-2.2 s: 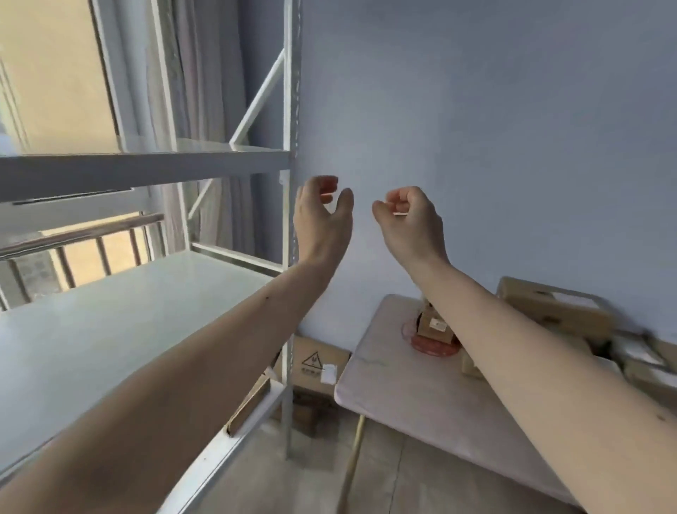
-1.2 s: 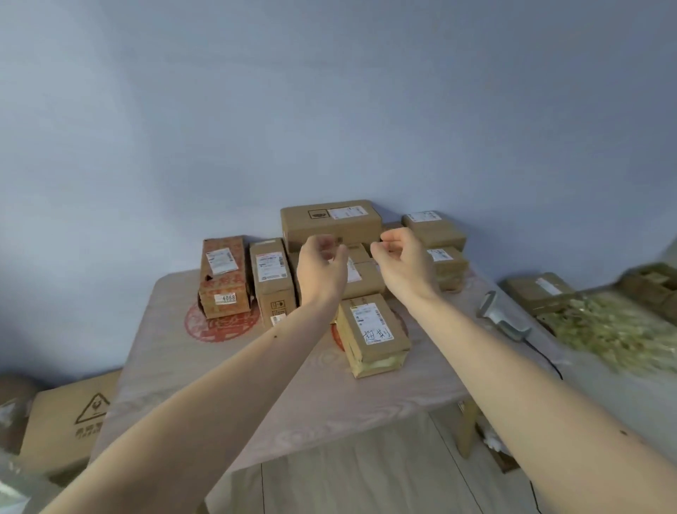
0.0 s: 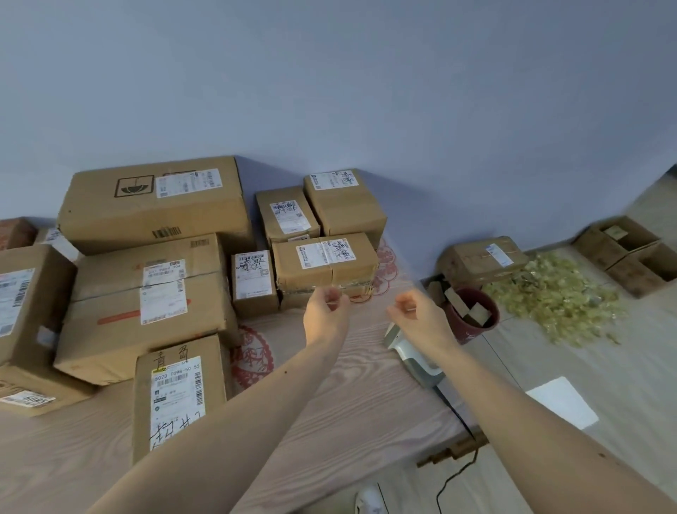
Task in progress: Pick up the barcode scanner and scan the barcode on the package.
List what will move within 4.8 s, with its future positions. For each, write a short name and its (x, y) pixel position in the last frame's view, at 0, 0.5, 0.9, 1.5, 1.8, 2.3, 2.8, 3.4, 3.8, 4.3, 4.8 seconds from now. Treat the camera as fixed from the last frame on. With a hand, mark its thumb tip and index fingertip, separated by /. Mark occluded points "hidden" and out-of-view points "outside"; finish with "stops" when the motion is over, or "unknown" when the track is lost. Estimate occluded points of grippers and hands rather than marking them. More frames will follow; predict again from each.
narrow cardboard box with worn taped edges: (325, 267) (325, 267) (325, 267) (325, 267) (327, 263) (328, 266) (334, 275) (340, 300) (345, 293) stops
grey corded barcode scanner: (413, 356) (413, 356) (407, 344) (394, 324) (374, 284) (360, 268) (367, 274) (376, 283) (391, 293) (384, 304) (385, 306)
left hand: (342, 294)/(339, 290) (362, 296)/(358, 297) (353, 303)/(348, 302) (329, 277)/(321, 276) (316, 256)/(300, 253) (310, 258)/(286, 252) (317, 269)/(294, 248) (342, 314)/(317, 323) (351, 303)/(329, 315) (329, 296)/(330, 301) (333, 308)/(332, 295)
right hand: (388, 308)/(394, 301) (400, 342)/(419, 331) (387, 362)/(404, 343) (379, 336)/(388, 323) (356, 293)/(357, 286) (342, 280)/(355, 268) (350, 284)/(367, 263) (359, 292)/(370, 275) (372, 300)/(376, 301) (367, 321)/(374, 321) (366, 321)/(373, 320)

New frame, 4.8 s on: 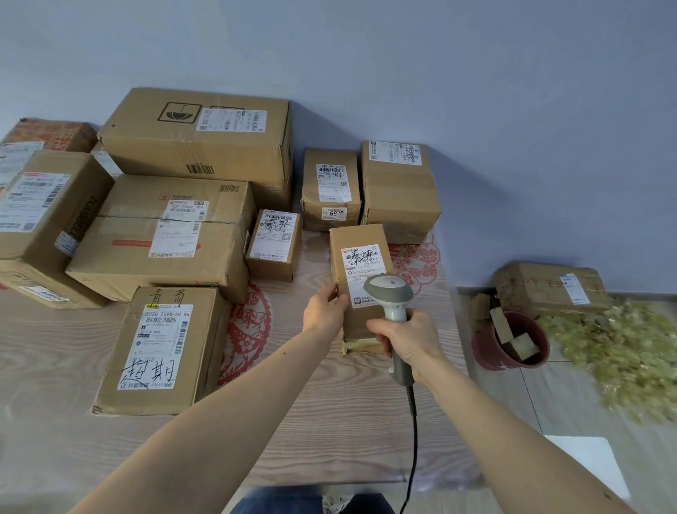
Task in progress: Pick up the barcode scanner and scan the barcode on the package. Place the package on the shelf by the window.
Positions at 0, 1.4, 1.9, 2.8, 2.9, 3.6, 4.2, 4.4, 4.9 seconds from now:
narrow cardboard box with worn taped edges: (363, 282) (367, 286) (367, 285) (367, 286) (367, 286) (365, 284) (345, 276) (333, 266) (244, 253)
grey corded barcode scanner: (396, 318) (438, 317) (430, 335) (428, 342) stops
left hand: (342, 298)/(347, 283) (351, 288)/(347, 279) (349, 289)/(344, 277) (351, 290)/(341, 276) (351, 290)/(341, 276) (358, 292)/(346, 290) (336, 284)/(324, 278) (323, 276)/(311, 263) (232, 276)/(217, 255)
right hand: (369, 326)/(378, 329) (419, 312)/(422, 313) (411, 334)/(423, 336) (410, 334)/(429, 337) (410, 332)/(434, 332) (381, 286)/(385, 292) (364, 283)/(365, 288) (353, 277)/(353, 285) (272, 267)/(296, 252)

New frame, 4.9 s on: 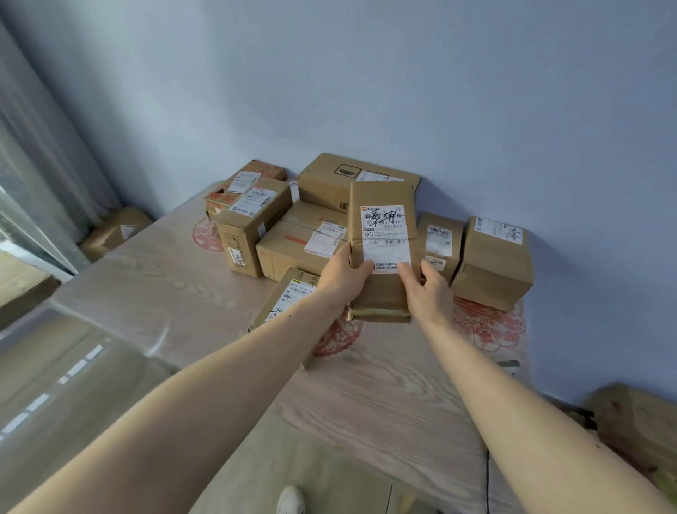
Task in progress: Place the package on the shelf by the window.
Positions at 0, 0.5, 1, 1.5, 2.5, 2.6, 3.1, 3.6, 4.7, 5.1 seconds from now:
narrow cardboard box with worn taped edges: (382, 249) (184, 226) outside hidden hidden hidden hidden hidden hidden hidden
left hand: (372, 258)/(364, 247) (176, 244)/(172, 228) outside unknown
right hand: (400, 258)/(410, 261) (216, 234)/(220, 236) outside unknown

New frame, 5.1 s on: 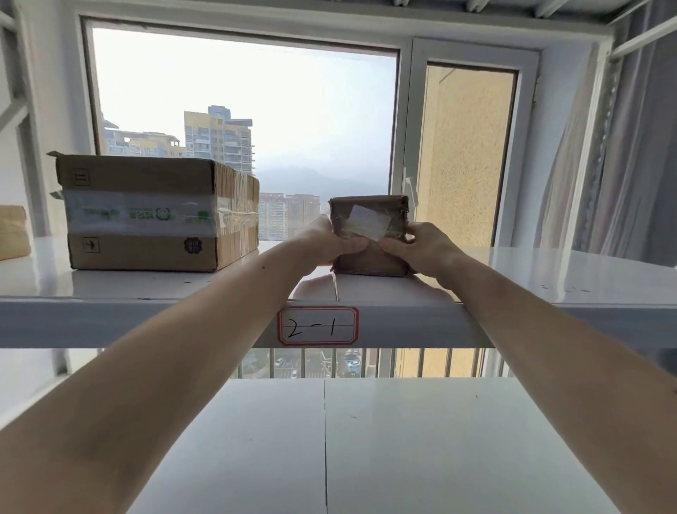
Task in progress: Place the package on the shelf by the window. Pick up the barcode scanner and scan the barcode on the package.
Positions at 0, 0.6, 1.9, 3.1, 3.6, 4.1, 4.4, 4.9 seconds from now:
left hand: (370, 243)/(350, 237) (357, 191)/(318, 200) outside unknown
right hand: (375, 239)/(388, 241) (399, 224)/(427, 216) unknown

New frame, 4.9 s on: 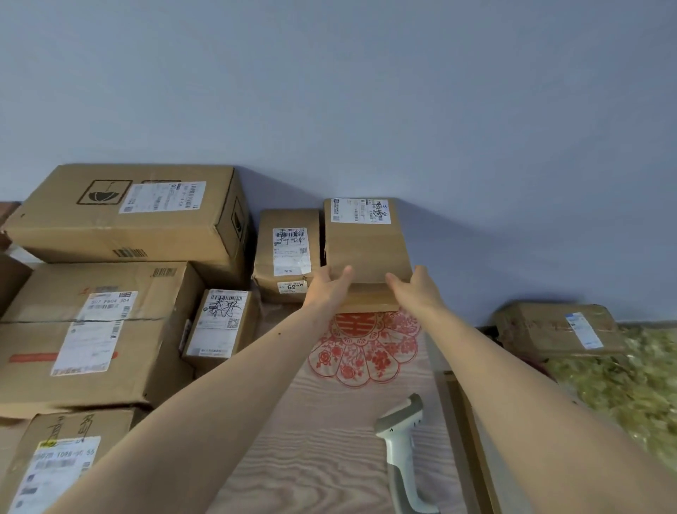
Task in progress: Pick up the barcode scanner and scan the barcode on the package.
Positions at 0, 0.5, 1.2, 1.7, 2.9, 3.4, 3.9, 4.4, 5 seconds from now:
grey corded barcode scanner: (401, 450) (401, 450) (401, 450) (400, 450) (418, 330) (425, 337) (400, 357) (400, 370) (387, 432)
wide cardboard box with label at one end: (366, 252) (374, 276) (379, 311) (377, 311) (370, 308) (363, 329) (373, 330) (366, 349) (387, 380)
left hand: (349, 262)/(328, 262) (359, 292)/(333, 286) (362, 332)/(337, 318) (358, 411)/(365, 430) (349, 297)/(336, 311) (350, 317)/(323, 326) (342, 297)/(322, 271) (331, 344)/(304, 320) (322, 385)/(308, 379)
right hand: (386, 272)/(406, 271) (403, 302)/(425, 298) (401, 414)/(427, 416) (373, 457)/(399, 445) (390, 340)/(414, 329) (399, 362)/(422, 337) (377, 385)/(399, 356) (374, 397)/(391, 369) (361, 442)/(366, 450)

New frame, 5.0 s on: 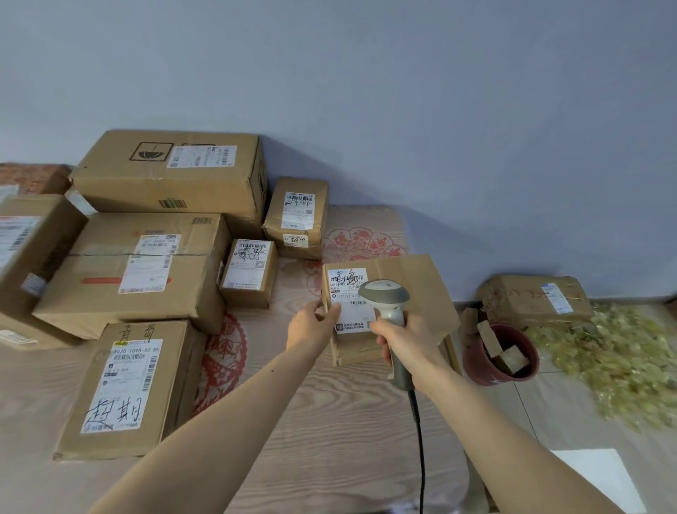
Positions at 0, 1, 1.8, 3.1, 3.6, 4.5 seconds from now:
grey corded barcode scanner: (392, 323) (382, 343) (386, 343) (345, 378) (344, 381) (353, 394)
wide cardboard box with label at one end: (389, 304) (388, 303) (389, 304) (380, 287) stops
left hand: (339, 303)/(325, 305) (335, 309)/(331, 298) (335, 308)/(331, 297) (325, 275)/(324, 274) (326, 277)/(322, 276) (337, 277)/(334, 273)
right hand: (374, 329)/(377, 333) (360, 335)/(366, 355) (361, 330)/(370, 353) (337, 391)/(355, 359) (333, 399)/(355, 360) (395, 291)/(431, 286)

